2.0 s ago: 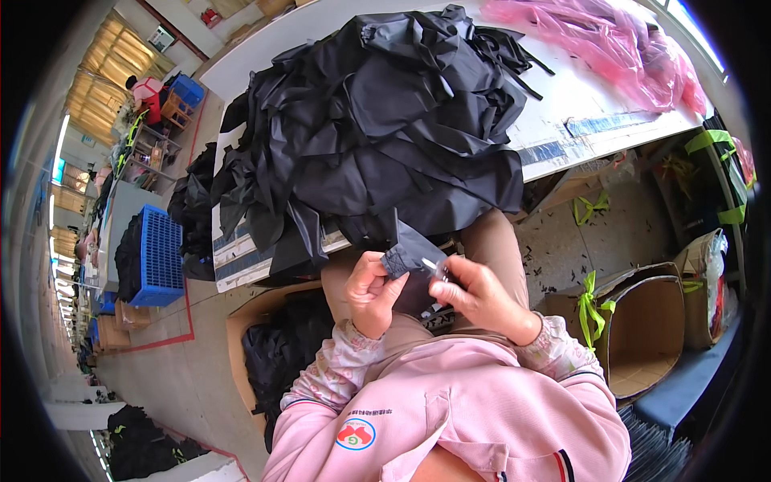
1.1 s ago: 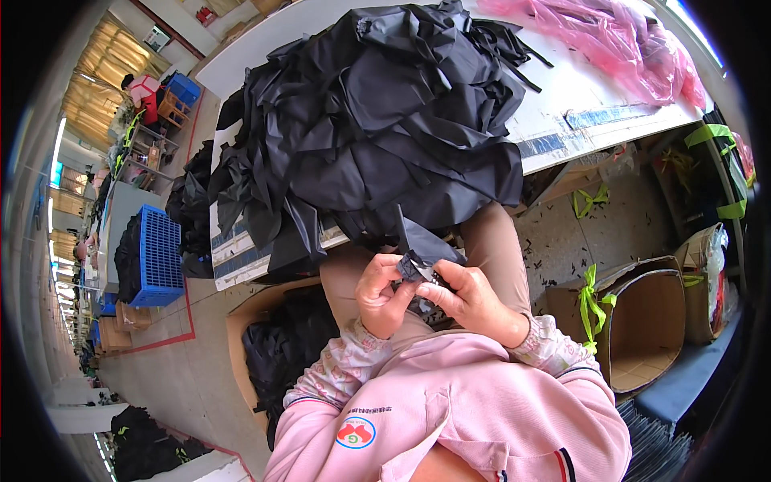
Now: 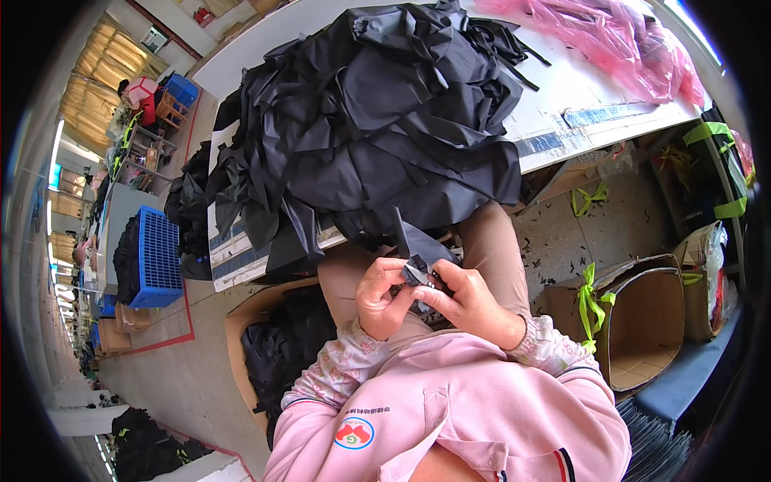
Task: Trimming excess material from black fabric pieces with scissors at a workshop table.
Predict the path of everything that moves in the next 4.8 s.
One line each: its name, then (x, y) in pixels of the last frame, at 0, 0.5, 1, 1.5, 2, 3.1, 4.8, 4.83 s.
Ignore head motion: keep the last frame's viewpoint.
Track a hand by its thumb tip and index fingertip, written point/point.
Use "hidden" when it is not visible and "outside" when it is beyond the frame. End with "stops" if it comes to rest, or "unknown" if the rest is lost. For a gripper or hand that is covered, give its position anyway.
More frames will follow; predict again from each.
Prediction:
small thread snips: (434, 283) (438, 273) (448, 264) (442, 282) (440, 285) (452, 297) (446, 320) (446, 320)
black fabric piece: (418, 252) (418, 252) (424, 280) (428, 296) (434, 306) (434, 325) (435, 346) (435, 346)
left hand: (416, 283)/(415, 279) (417, 284)/(416, 277) (409, 290)/(408, 278) (413, 301)/(416, 288) (419, 308)/(425, 293) (408, 318)/(416, 313) (419, 340)/(418, 338) (419, 340)/(418, 338)
right hand: (417, 294)/(440, 289) (425, 288)/(447, 288) (440, 280)/(455, 283) (437, 305)/(457, 290) (436, 305)/(456, 289) (451, 320)/(466, 300) (453, 339)/(460, 317) (453, 339)/(461, 317)

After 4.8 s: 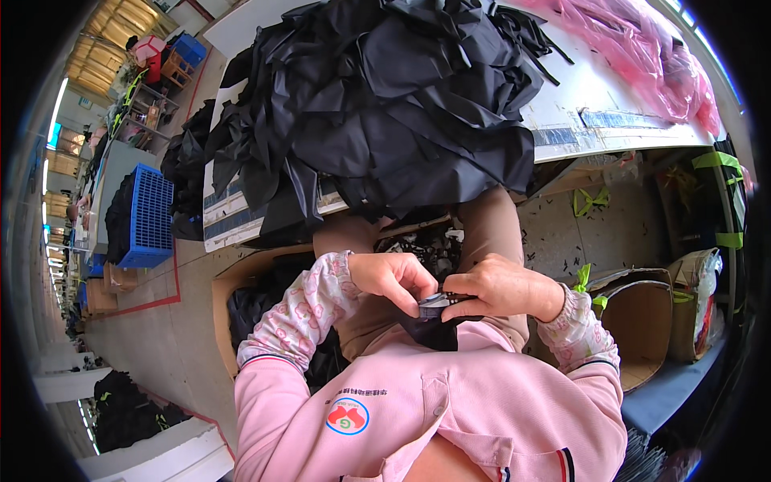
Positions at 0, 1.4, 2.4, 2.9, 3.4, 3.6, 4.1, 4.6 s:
small thread snips: (446, 300) (451, 266) (515, 143) (524, 133) (477, 140) (454, 144) (434, 138) (474, 166)
black fabric piece: (431, 325) (435, 264) hidden hidden hidden hidden hidden hidden
black fabric piece: hidden hidden (457, 147) (462, 126) (367, 198) (307, 161) (227, 292) (402, 203)
left hand: (416, 318)/(415, 316) (429, 272)/(429, 265) (362, 278)/(362, 269) (437, 250)/(439, 229) (383, 202)/(380, 191) (289, 188)/(298, 171) (215, 236)/(240, 185) (380, 205)/(389, 191)
right hand: (451, 320)/(460, 298) (443, 281)/(470, 270) (510, 158)/(516, 160) (511, 142)/(522, 136) (408, 188)/(397, 186) (435, 143)/(427, 128) (422, 144)/(419, 134) (453, 169)/(440, 153)

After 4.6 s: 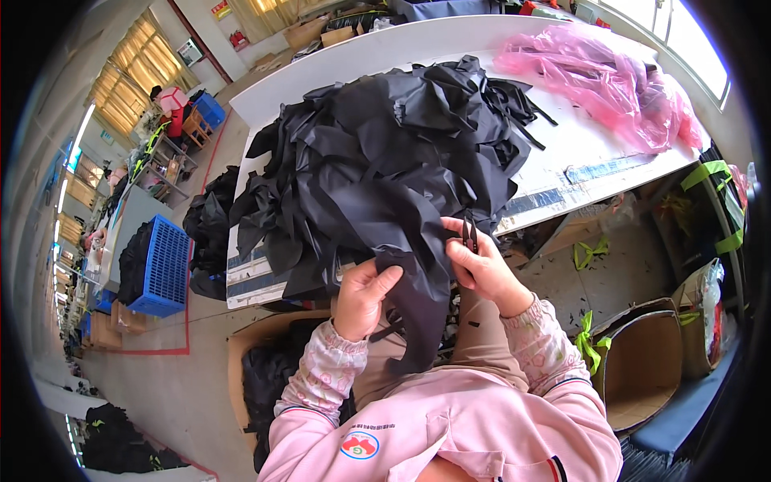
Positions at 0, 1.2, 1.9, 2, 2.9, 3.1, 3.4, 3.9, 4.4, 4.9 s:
small thread snips: (470, 236) (452, 307) (459, 305) (458, 305) (454, 285) (464, 277) (443, 305) (435, 311) (440, 310) (445, 308)
black fabric piece: (412, 271) (446, 292) (433, 322) (433, 323) (437, 331) (431, 304) (416, 288) (421, 284) (421, 287) (426, 292)
left hand: (395, 272)/(402, 261) (417, 308)/(416, 294) (420, 308)/(424, 298) (419, 309)/(422, 300) (426, 321)/(425, 314) (418, 315)/(416, 307) (411, 305)/(408, 296) (419, 308)/(417, 302) (421, 311)/(421, 305) (424, 316)/(424, 309)
right hand: (453, 241)/(442, 228) (436, 305)/(437, 283) (436, 311)/(443, 304) (435, 312)/(444, 305) (434, 307)/(431, 292) (447, 293)/(454, 274) (436, 318)/(439, 312) (422, 324)/(437, 319) (427, 322)/(445, 320) (434, 320)/(449, 324)

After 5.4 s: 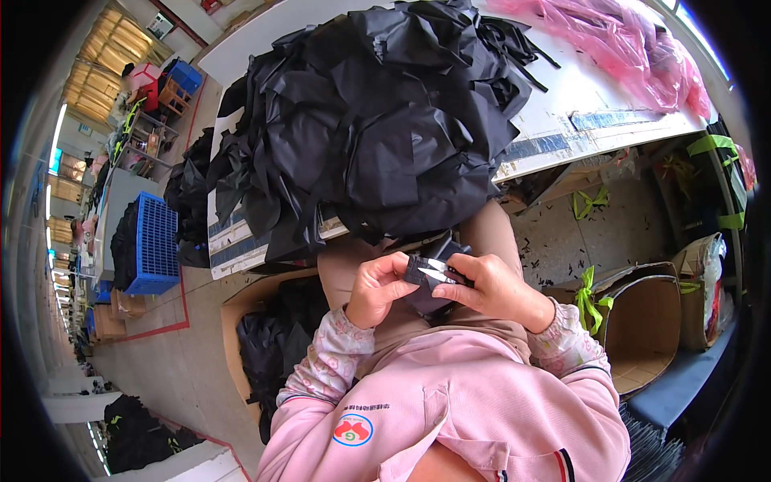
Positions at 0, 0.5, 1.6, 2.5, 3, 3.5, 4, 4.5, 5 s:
small thread snips: (447, 274) (445, 279) (456, 299) (442, 316) (457, 289) (451, 282) (449, 281) (473, 225) (406, 180)
black fabric piece: (429, 277) (432, 281) (434, 322) (433, 345) (436, 288) (438, 269) (438, 266) (341, 320) hidden
left hand: (415, 285)/(419, 276) (424, 295)/(429, 285) (410, 311)/(415, 308) (417, 332)/(422, 331) (422, 285)/(428, 278) (425, 280)/(429, 273) (424, 282)/(424, 276) (312, 362)/(309, 357) (371, 276)/(360, 249)
right hand: (439, 294)/(462, 284) (440, 298)/(463, 285) (456, 320)/(467, 302) (447, 336)/(458, 316) (453, 307)/(469, 289) (443, 298)/(463, 282) (444, 295)/(466, 283) (468, 234)/(477, 225) (397, 195)/(406, 195)

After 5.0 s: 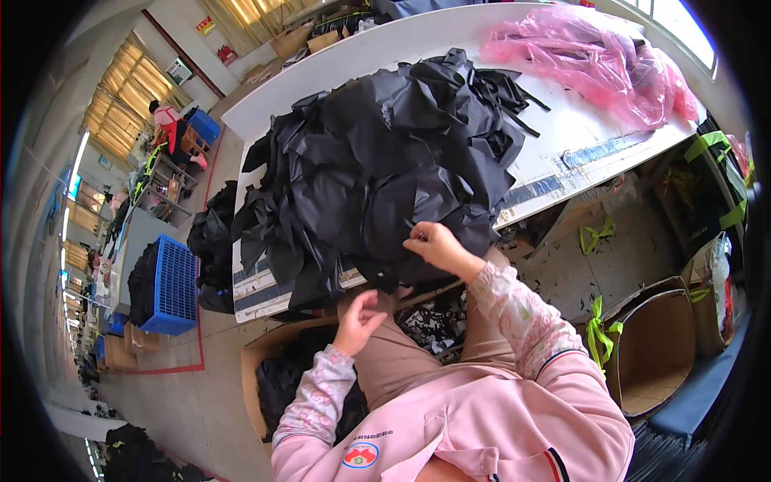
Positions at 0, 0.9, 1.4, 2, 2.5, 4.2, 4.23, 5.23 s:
small thread snips: (417, 233) (440, 249) (442, 274) (459, 270) (492, 262) (445, 271) (444, 270) (495, 265)
black fabric piece: (410, 211) (293, 282) (333, 329) (389, 323) (399, 317) (408, 294) (407, 294) (417, 283)
left hand: (387, 320)/(377, 297) (290, 252)/(284, 240) (307, 301)/(319, 309) (372, 321)/(365, 312) (365, 305)/(363, 292) (387, 303)/(391, 264) (389, 301)/(394, 266) (380, 287)/(379, 273)
right hand: (409, 246)/(417, 246) (450, 252)/(441, 237) (425, 283)/(419, 271) (436, 290)/(429, 278) (461, 289)/(451, 272) (423, 282)/(427, 268) (423, 282)/(428, 269) (472, 266)/(478, 278)

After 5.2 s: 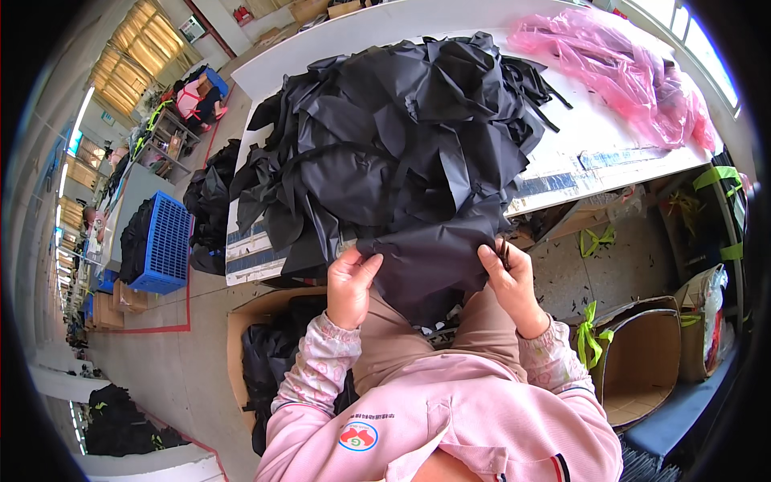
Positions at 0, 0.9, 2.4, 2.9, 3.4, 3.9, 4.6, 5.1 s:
small thread snips: (504, 254) (463, 270) (464, 255) (443, 282) (437, 289) (439, 288) (452, 289) (449, 296)
black fabric piece: (428, 263) (429, 285) (441, 305) (419, 273) (424, 269) (425, 272) (431, 292) (439, 295)
left hand: (382, 262)/(382, 248) (424, 282)/(423, 259) (428, 301)/(427, 291) (411, 283)/(409, 275) (419, 290)/(417, 281) (423, 294)/(421, 285) (421, 302)/(425, 293) (428, 314)/(432, 305)
right hand: (481, 252)/(485, 266) (441, 275)/(450, 265) (437, 279)/(437, 269) (438, 294)/(442, 299) (422, 304)/(439, 294) (428, 298)/(445, 295) (445, 310)/(468, 296) (447, 315)/(469, 300)

